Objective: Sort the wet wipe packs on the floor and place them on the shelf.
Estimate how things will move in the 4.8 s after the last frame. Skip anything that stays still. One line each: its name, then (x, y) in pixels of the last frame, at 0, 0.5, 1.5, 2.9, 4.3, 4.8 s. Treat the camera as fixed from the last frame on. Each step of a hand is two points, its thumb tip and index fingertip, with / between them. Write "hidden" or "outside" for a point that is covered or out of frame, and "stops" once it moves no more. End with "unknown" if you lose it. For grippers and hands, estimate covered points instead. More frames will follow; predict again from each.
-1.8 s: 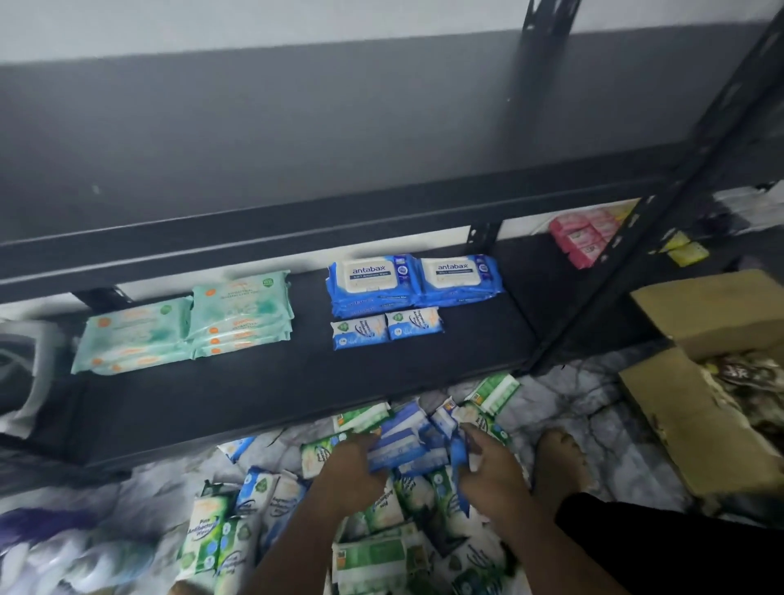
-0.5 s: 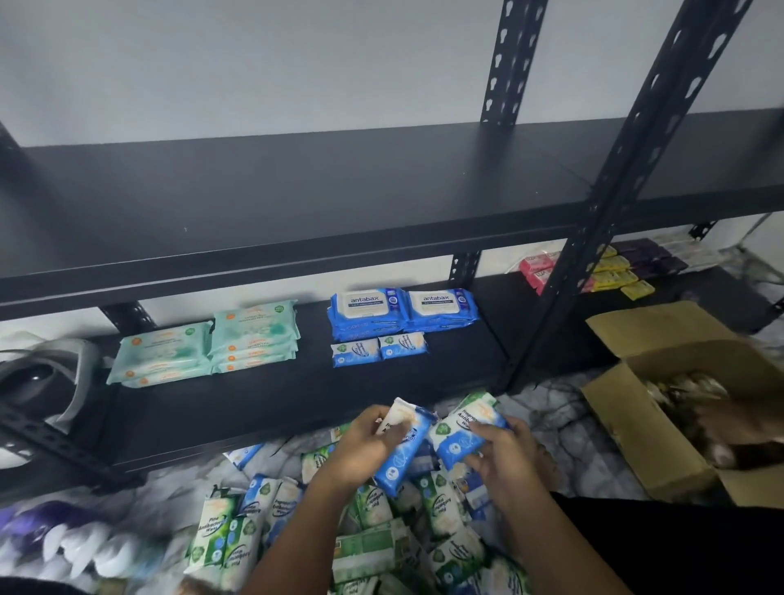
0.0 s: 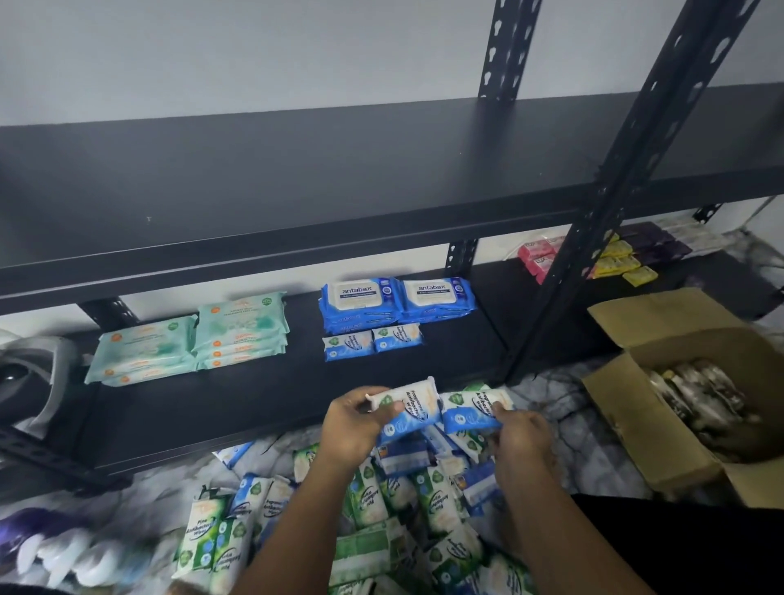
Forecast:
small blue wipe pack: (404, 409) (402, 328) (397, 333) stops
small blue wipe pack: (475, 409) (459, 334) (446, 329) stops
small blue wipe pack: (403, 456) (403, 456) (403, 456) (409, 456) (375, 429) (354, 355)
small blue wipe pack: (480, 482) (480, 482) (480, 482) hidden (434, 430) (427, 354)
left hand: (401, 406)/(392, 397) (395, 326)/(383, 323) (367, 367)/(360, 364) (405, 476)/(397, 438) (382, 413)/(371, 408) (354, 363)/(346, 346)
right hand: (492, 398)/(501, 410) (474, 338)/(479, 339) (457, 353)/(478, 346) (471, 500)/(465, 462) (438, 420)/(454, 408) (437, 354)/(456, 354)

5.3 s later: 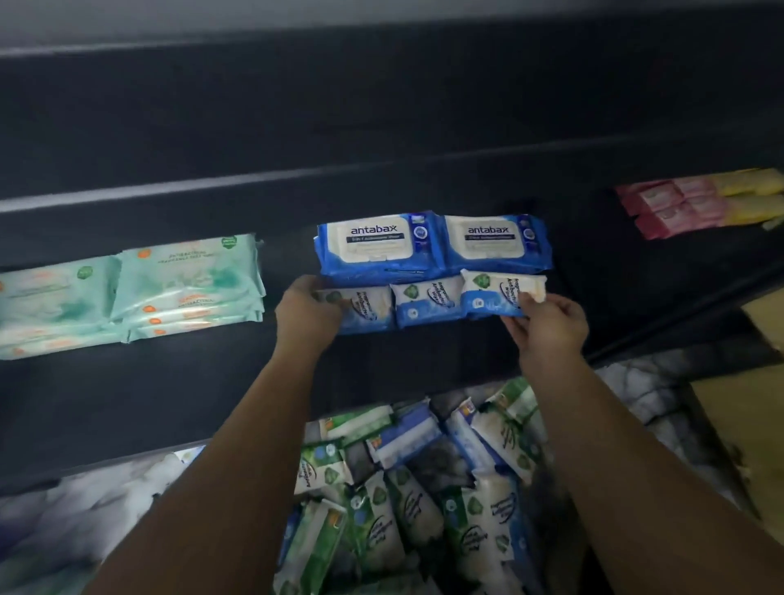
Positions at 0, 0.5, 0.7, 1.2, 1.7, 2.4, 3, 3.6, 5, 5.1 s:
small blue wipe pack: (404, 434) (404, 434) (404, 434) (404, 434) (404, 434) (417, 430) (434, 452) (378, 494) (364, 378) (363, 368)
small blue wipe pack: (500, 513) (500, 513) (500, 513) (500, 513) (500, 513) (497, 490) (512, 488) (474, 474) (466, 373) (460, 362)
left hand: (337, 298)/(327, 284) (345, 300)/(322, 291) (348, 300)/(325, 295) (319, 391)/(328, 365) (360, 489)/(366, 465) (424, 455)/(401, 411) (451, 467)/(437, 441) (378, 543)/(369, 450) (353, 383)/(344, 377) (352, 371)/(345, 365)
right hand: (517, 295)/(539, 299) (522, 286)/(538, 285) (519, 284)/(541, 290) (523, 379)/(531, 380) (559, 510)/(557, 493) (486, 485)/(503, 491) (524, 507)/(515, 468) (491, 458)/(510, 447) (487, 384)/(498, 381) (482, 370)/(489, 366)

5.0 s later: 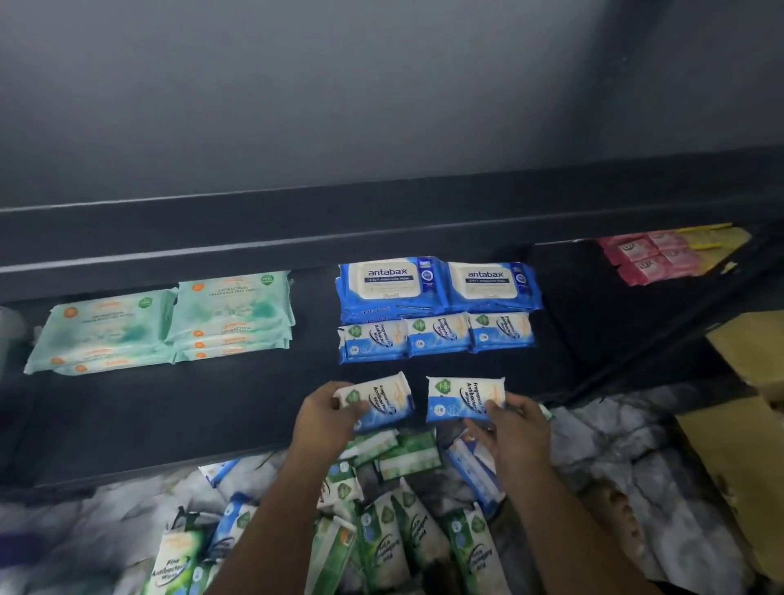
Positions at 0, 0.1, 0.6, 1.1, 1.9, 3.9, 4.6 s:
small blue wipe pack: (376, 400) (375, 391) (378, 377) stops
small blue wipe pack: (466, 397) (460, 388) (444, 373) stops
small blue wipe pack: hidden hidden hidden hidden outside outside (422, 576)
small blue wipe pack: hidden hidden hidden hidden outside outside (525, 585)
left hand: (367, 402)/(360, 396) (366, 393)/(360, 388) (363, 374)/(347, 364) (359, 383)/(336, 371) (403, 567)/(412, 539) outside outside/(420, 560)
right hand: (483, 407)/(493, 403) (479, 395)/(486, 391) (453, 374)/(464, 375) (473, 382)/(510, 375) (524, 545)/(513, 544) (519, 583)/(509, 584) outside/(528, 553)

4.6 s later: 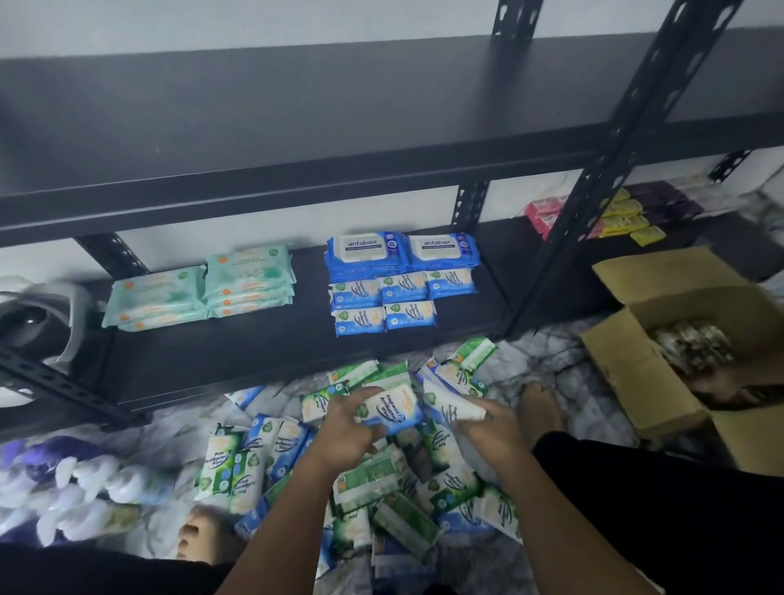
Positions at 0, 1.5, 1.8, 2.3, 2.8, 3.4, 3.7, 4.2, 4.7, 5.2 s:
small blue wipe pack: (390, 409) (411, 306) stops
small blue wipe pack: (451, 401) (458, 301) stops
small blue wipe pack: (402, 558) (402, 558) (402, 558) (402, 558) (402, 558) (402, 558) (404, 560) (407, 564) (389, 466) (376, 433)
small blue wipe pack: (466, 518) (466, 518) (466, 518) (466, 518) (466, 518) (466, 518) (457, 511) (461, 519) (446, 441) (452, 422)
left hand: (382, 426)/(387, 395) (406, 306)/(391, 292) (406, 305)/(384, 296) (389, 427)/(395, 426) (365, 569)/(363, 546) (377, 580)/(381, 545) (392, 572)/(390, 534) (391, 547)/(385, 552) (373, 425)/(362, 478) (378, 427)/(349, 423)
right hand: (450, 418)/(457, 392) (460, 306)/(474, 308) (464, 302)/(492, 298) (466, 404)/(464, 420) (465, 528)/(472, 541) (469, 534)/(473, 492) (477, 548)/(483, 517) (469, 524)/(481, 511) (455, 473)/(457, 439) (452, 428)/(461, 413)

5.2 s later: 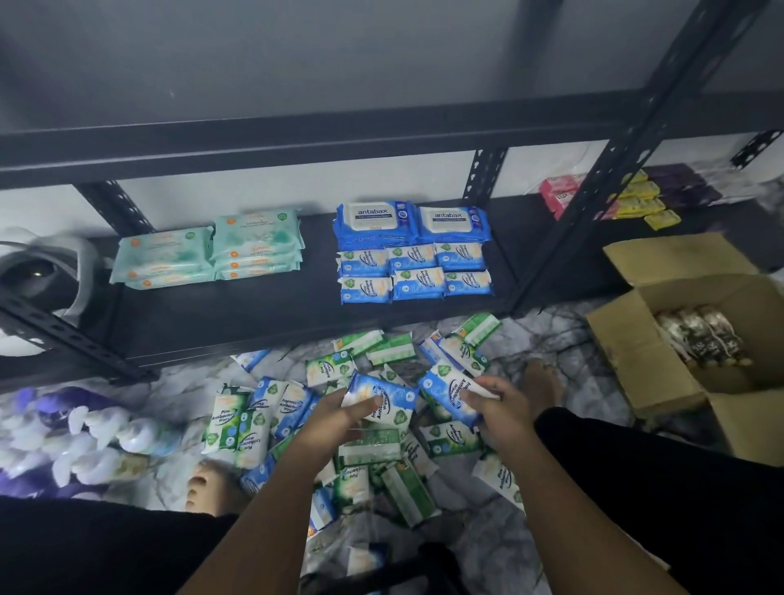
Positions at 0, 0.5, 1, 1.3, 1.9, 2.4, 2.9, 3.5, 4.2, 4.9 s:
small blue wipe pack: (381, 400) (381, 380) (387, 350) (370, 284) stops
small blue wipe pack: (456, 393) (455, 377) (459, 339) (451, 298) (475, 272) (468, 279) stops
small green wipe pack: hidden hidden hidden hidden hidden hidden hidden (279, 447) (285, 445) (288, 396)
small green wipe pack: (370, 445) (370, 445) (370, 445) (370, 445) (370, 445) (370, 445) (370, 445) (370, 445) (366, 436) (362, 386)
left hand: (385, 393)/(354, 389) (391, 371)/(389, 362) (391, 352)/(378, 339) (366, 277)/(358, 279) (362, 275)/(336, 276) (361, 276)/(340, 277) (311, 339)/(307, 345) (304, 441)/(283, 454) (329, 443)/(294, 448) (305, 421)/(270, 388)
right hand: (456, 398)/(465, 384) (474, 368)/(477, 353) (473, 339)/(485, 329) (462, 298)/(471, 293) (481, 274)/(489, 273) (480, 273)/(486, 276) (444, 339)/(446, 341) (375, 439)/(371, 416) (370, 452)/(370, 426) (372, 373)/(357, 388)

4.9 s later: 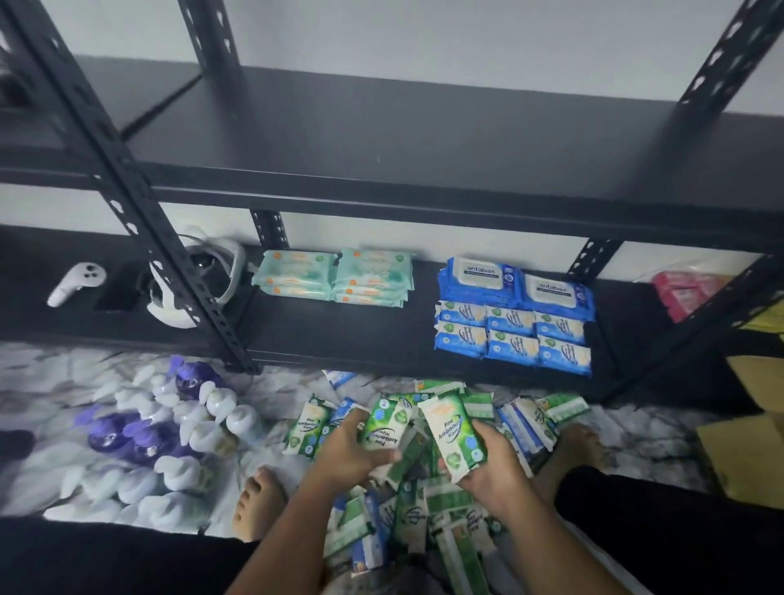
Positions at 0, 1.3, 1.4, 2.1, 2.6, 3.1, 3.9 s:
small green wipe pack: (386, 423) (338, 367) (324, 350) (284, 307) stops
small green wipe pack: (452, 434) (403, 368) (393, 354) (333, 312) stops
left hand: (400, 453)/(369, 412) (340, 370)/(326, 354) (320, 341)/(304, 341) (277, 298)/(262, 295) (273, 298)/(260, 295) (322, 346)/(318, 338) (336, 458)/(311, 458)
right hand: (467, 425)/(447, 435) (417, 367)/(425, 358) (406, 352)/(413, 345) (343, 306)/(349, 311) (338, 305)/(346, 310) (403, 353)/(403, 357) (401, 431)/(421, 441)

